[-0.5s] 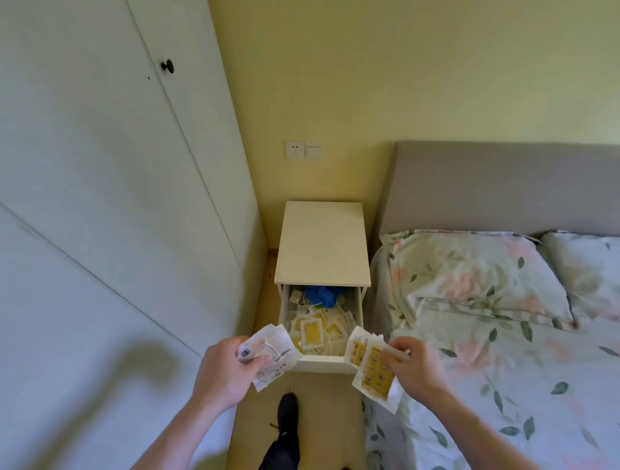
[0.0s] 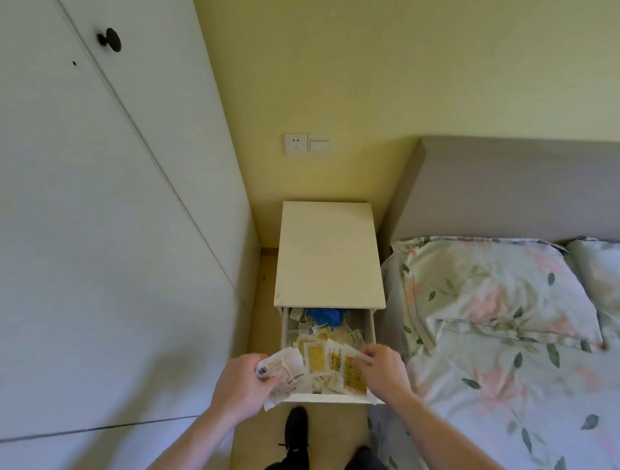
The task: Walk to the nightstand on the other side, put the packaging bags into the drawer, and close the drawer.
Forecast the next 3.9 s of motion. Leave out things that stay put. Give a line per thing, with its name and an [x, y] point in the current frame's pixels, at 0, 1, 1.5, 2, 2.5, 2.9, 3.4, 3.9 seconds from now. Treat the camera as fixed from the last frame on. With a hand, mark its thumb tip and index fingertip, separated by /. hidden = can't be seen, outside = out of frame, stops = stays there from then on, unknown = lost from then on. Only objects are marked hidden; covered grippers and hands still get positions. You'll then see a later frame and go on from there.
bunch of white printed packets: [282, 373] [330, 365] [328, 350] [329, 349] [319, 343] stops
bunch of yellow and white packets: [351, 369] [378, 361] [381, 373] [382, 372] [347, 357] [359, 370] [334, 343] [334, 343]
left hand: [285, 376]/[280, 377] [331, 360]/[326, 355] [330, 348]/[329, 350] [333, 352]/[314, 335] [305, 372]/[303, 360] [298, 376]/[294, 363] [285, 386]/[266, 382] [282, 380]/[274, 385]
right hand: [354, 359]/[355, 367] [384, 351]/[384, 352] [386, 360]/[386, 362] [388, 360]/[386, 361] [356, 348]/[356, 359] [366, 357]/[361, 361] [369, 385]/[390, 387] [373, 381]/[377, 384]

